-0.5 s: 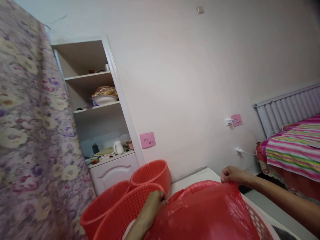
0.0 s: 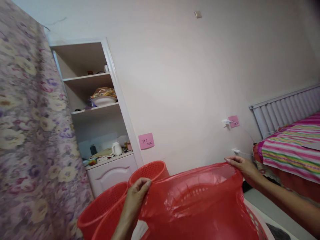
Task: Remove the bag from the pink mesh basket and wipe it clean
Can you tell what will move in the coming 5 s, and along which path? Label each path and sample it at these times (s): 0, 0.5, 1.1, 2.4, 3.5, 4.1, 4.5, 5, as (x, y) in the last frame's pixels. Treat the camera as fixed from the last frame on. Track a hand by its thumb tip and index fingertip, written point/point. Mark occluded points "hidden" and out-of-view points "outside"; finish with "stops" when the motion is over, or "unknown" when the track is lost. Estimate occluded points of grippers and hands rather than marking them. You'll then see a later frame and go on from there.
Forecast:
red plastic bag: (198, 205) (197, 208) (203, 217) (214, 221) (213, 211) (210, 208) (209, 215) (203, 215)
left hand: (152, 181)/(151, 186) (152, 224)/(152, 197) (159, 201)/(159, 203) (182, 188)/(182, 187) (189, 197)/(195, 191) (192, 178)/(193, 182) (205, 173)/(205, 180) outside/(156, 180)
right hand: (226, 159)/(227, 161) (239, 180)/(231, 168) (235, 178)/(229, 179) (220, 172)/(220, 168) (234, 184)/(223, 171) (235, 176)/(233, 177) (214, 181)/(201, 160) (216, 171)/(215, 171)

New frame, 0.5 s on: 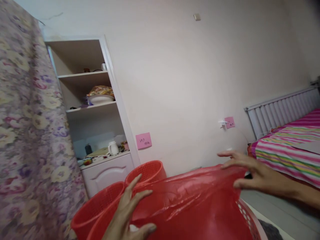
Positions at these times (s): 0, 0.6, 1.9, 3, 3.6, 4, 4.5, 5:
red plastic bag: (193, 205) (199, 214) (209, 216) (208, 207) (205, 204) (204, 211) (198, 211) (208, 220)
left hand: (149, 221)/(149, 195) (156, 198)/(156, 200) (178, 185)/(179, 184) (186, 194)/(191, 189) (188, 176)/(190, 180) (201, 171)/(201, 177) (135, 237)/(154, 178) (188, 192)/(188, 187)
right hand: (233, 177)/(225, 166) (229, 176)/(223, 177) (216, 170)/(216, 167) (228, 181)/(218, 169) (229, 174)/(228, 174) (210, 179)/(198, 159) (212, 169)/(211, 169) (196, 190)/(195, 189)

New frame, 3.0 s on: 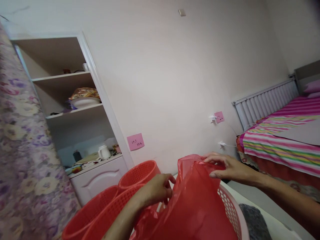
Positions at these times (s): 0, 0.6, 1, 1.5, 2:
red plastic bag: (193, 203) (190, 201) (188, 207) (185, 208) (193, 215)
left hand: (172, 193)/(178, 187) (174, 176)/(176, 179) (185, 169)/(185, 175) outside/(140, 182) (176, 191)/(176, 185)
right hand: (210, 177)/(202, 166) (212, 169)/(211, 170) (194, 176)/(184, 157) (197, 166)/(197, 166) (182, 188)/(181, 187)

